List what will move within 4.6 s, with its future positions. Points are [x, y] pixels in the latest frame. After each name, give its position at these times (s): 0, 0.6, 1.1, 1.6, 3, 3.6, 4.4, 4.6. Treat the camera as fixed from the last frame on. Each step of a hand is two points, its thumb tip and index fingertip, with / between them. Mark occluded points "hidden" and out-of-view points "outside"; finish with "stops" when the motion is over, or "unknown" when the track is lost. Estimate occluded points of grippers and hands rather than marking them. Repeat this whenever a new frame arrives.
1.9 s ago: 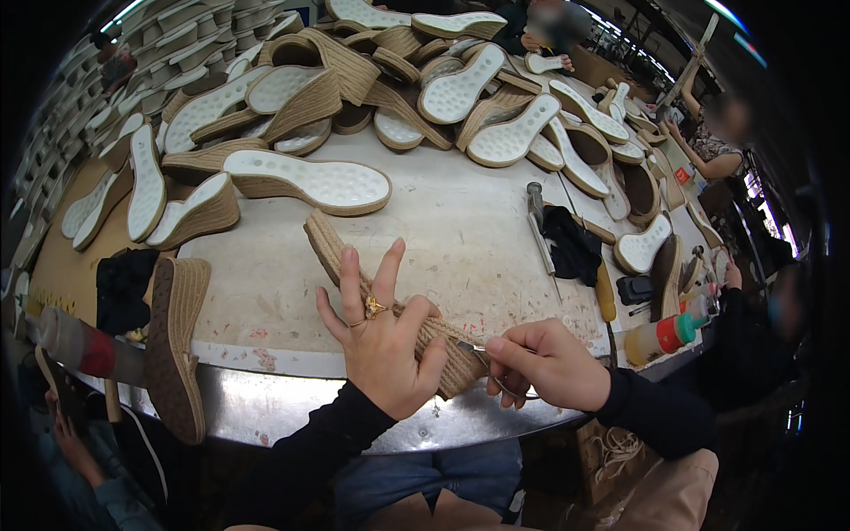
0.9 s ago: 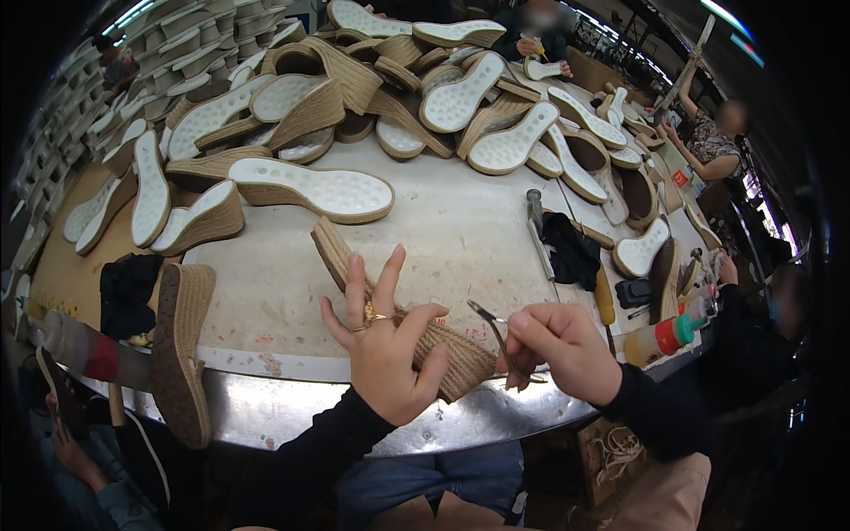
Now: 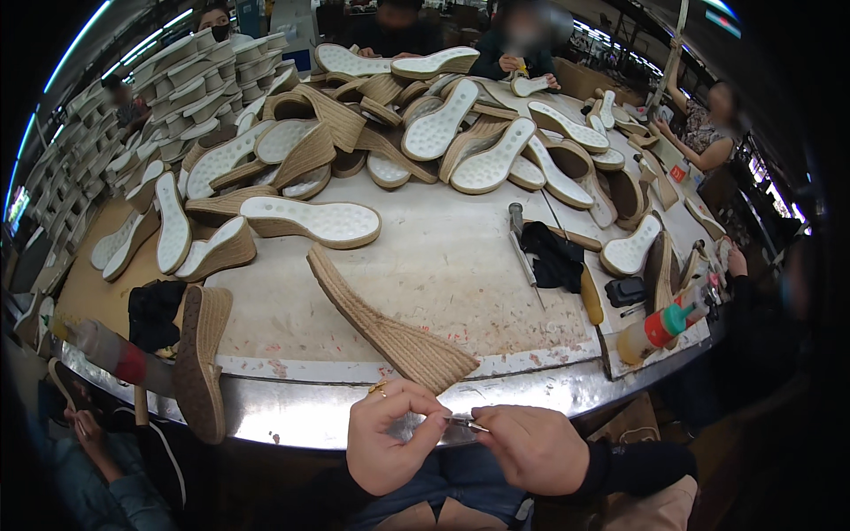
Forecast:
jute-wrapped wedge shoe sole: [392, 335] [392, 335] [399, 338] [422, 328] [429, 345] stops
small metal nippers: [462, 423] [501, 322] [487, 314] stops
steel-handled awl: [525, 264] [525, 264] [525, 264] [547, 295] [521, 333] [515, 299] [518, 317] [518, 317]
left hand: [439, 417]/[441, 414] [439, 437]/[430, 440] [419, 403]/[412, 378] [440, 375]/[431, 305] [425, 335]/[424, 322] [424, 324]/[422, 319] stops
right hand: [476, 440]/[483, 426] [499, 333]/[511, 330] [538, 300]/[544, 279] [486, 307]/[498, 297] [457, 334]/[474, 330] [458, 318]/[471, 303] [453, 329]/[472, 313] [454, 328]/[472, 313]

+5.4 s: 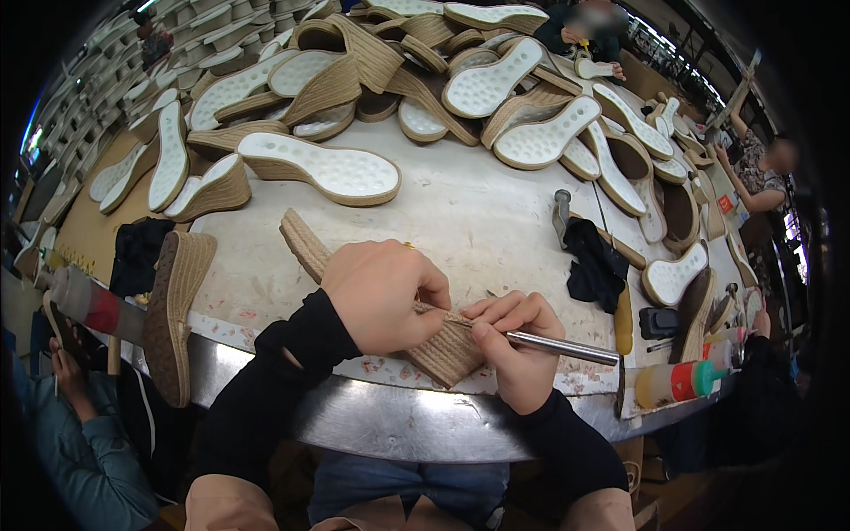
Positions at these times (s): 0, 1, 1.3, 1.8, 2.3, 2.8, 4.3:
jute-wrapped wedge shoe sole: [432, 345] [434, 345] [435, 346] [398, 317] [381, 305] [383, 305] [376, 296]
steel-handled awl: [547, 345] [550, 333] [556, 346] [578, 307] [514, 314] [510, 316] [489, 362]
left hand: [430, 316]/[431, 311] [429, 317]/[429, 311] [430, 313]/[433, 307] [318, 218]/[280, 173] [381, 317]/[288, 209] [378, 313]/[306, 213] [380, 310]/[314, 210]
right hand: [471, 328]/[495, 334] [477, 324]/[498, 321] [479, 327]/[501, 326] [525, 282]/[536, 281] [434, 309]/[453, 301] [425, 308]/[446, 302] [412, 325]/[431, 324]

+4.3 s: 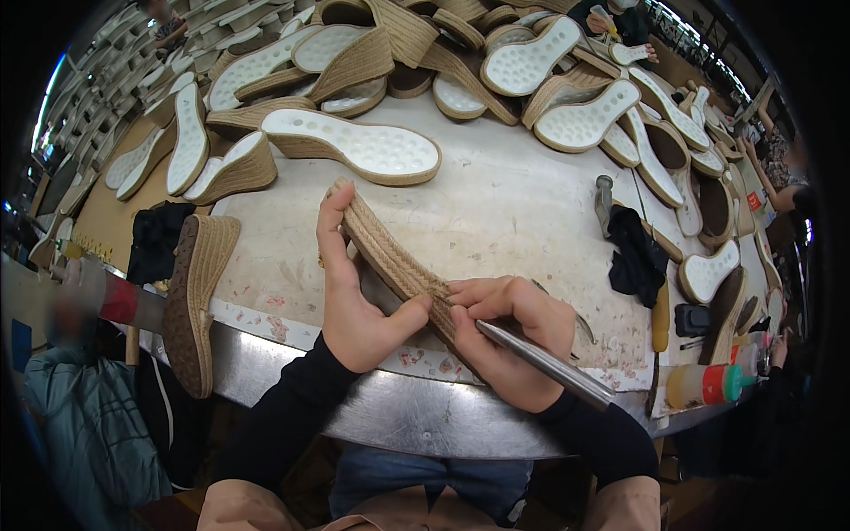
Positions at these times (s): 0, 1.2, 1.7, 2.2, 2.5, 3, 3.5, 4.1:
steel-handled awl: [534, 357] [522, 387] [541, 364] [525, 370] [533, 362] [537, 368] [532, 362] [545, 318]
right hand: [454, 316]/[475, 315] [450, 322]/[467, 328] [460, 324]/[481, 322] [455, 320]/[476, 321] [461, 315]/[484, 317] [464, 318]/[485, 320] [456, 319]/[476, 314] [458, 296]/[481, 294]

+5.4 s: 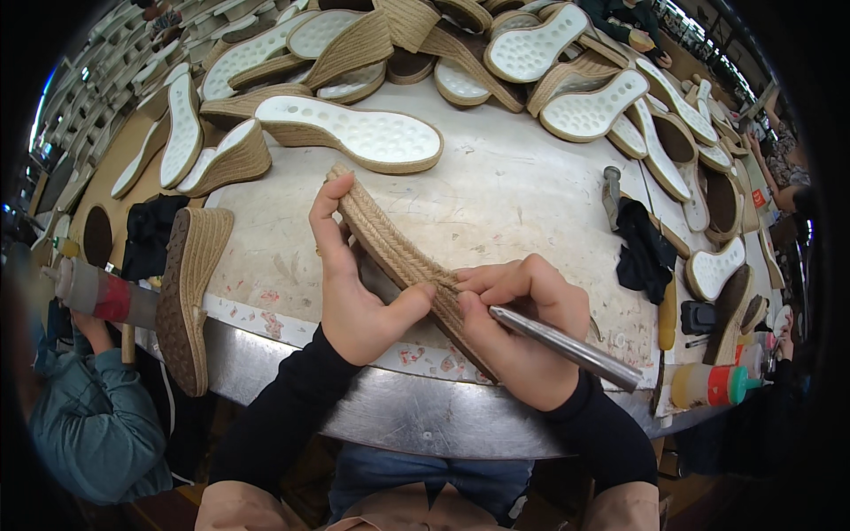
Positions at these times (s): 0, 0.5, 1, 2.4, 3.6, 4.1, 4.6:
steel-handled awl: [550, 340] [558, 312] [560, 314] [554, 332] [554, 325] [556, 312] [566, 298]
right hand: [460, 299]/[483, 301] [464, 291]/[492, 287] [467, 290]/[494, 288] [464, 298]/[493, 300] [463, 297]/[488, 298] [464, 290]/[493, 292] [472, 283]/[498, 283]

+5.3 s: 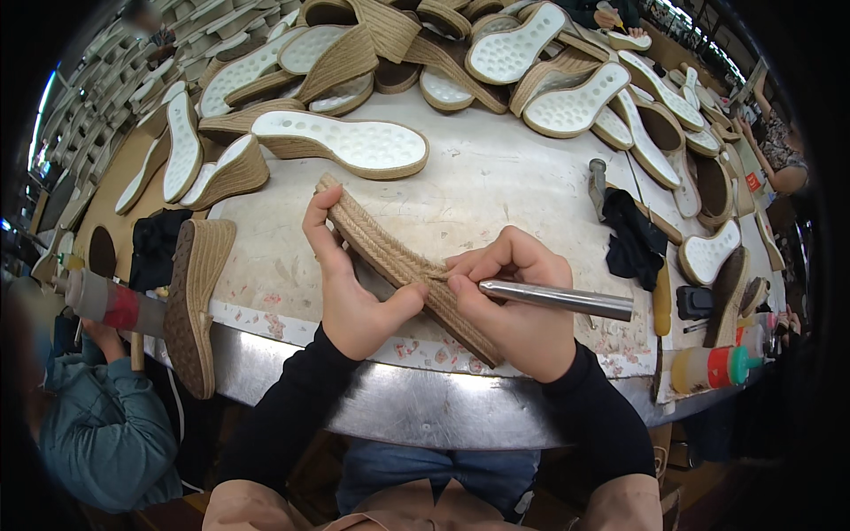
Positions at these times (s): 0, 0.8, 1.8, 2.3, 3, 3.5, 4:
steel-handled awl: [542, 296] [532, 234] [532, 228] [536, 233] [535, 229] [530, 324] [512, 353]
left hand: [416, 283]/[333, 185] [422, 281]/[336, 190] [413, 279]/[332, 185] [375, 264]/[331, 181] [394, 278]/[330, 183] [403, 277]/[331, 185] [414, 283]/[336, 186]
right hand: [452, 282]/[478, 281] [451, 265]/[478, 250] [454, 258]/[478, 245] [452, 258]/[475, 247] [457, 254]/[479, 242] [448, 292]/[475, 289] [438, 303]/[463, 301]

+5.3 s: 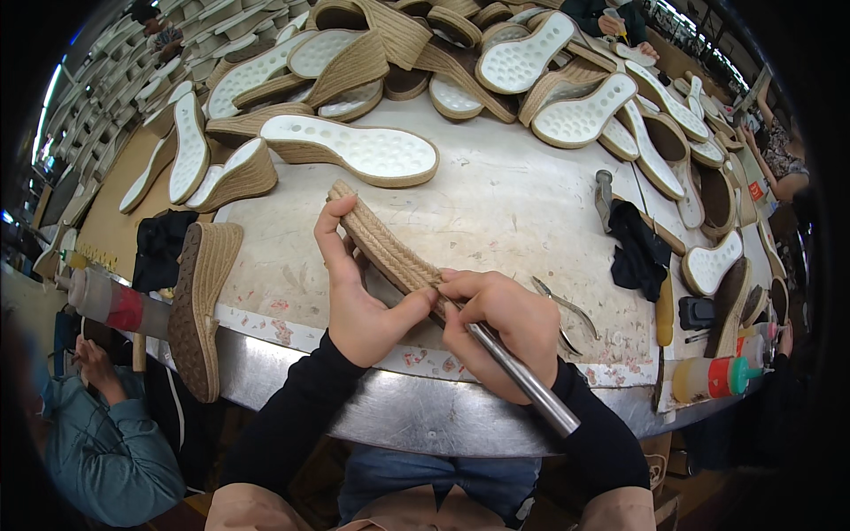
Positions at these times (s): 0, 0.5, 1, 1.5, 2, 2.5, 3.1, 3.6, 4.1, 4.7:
jute-wrapped wedge shoe sole: [409, 271] [411, 273] [410, 271] [412, 272] [413, 273] [427, 284] [412, 273] [408, 271] [413, 273] [418, 272]
steel-handled awl: [515, 370] [540, 345] [512, 376] [532, 340] [530, 340] [584, 293] [529, 340] [521, 351] [524, 339] [526, 334]
left hand: [423, 290]/[346, 195] [423, 290]/[347, 195] [426, 289]/[349, 195] [425, 289]/[350, 194] [412, 290]/[349, 195] [408, 286]/[344, 192] [415, 285]/[352, 186] [420, 287]/[356, 192] [413, 284]/[403, 222] [416, 281]/[413, 267]
right hand: [447, 312]/[463, 318] [456, 307]/[479, 311] [446, 314]/[464, 321] [457, 301]/[479, 304] [453, 302]/[477, 303] [500, 269]/[525, 270] [450, 302]/[471, 301] [450, 300]/[469, 305] [451, 297]/[471, 302] [452, 294]/[473, 295]

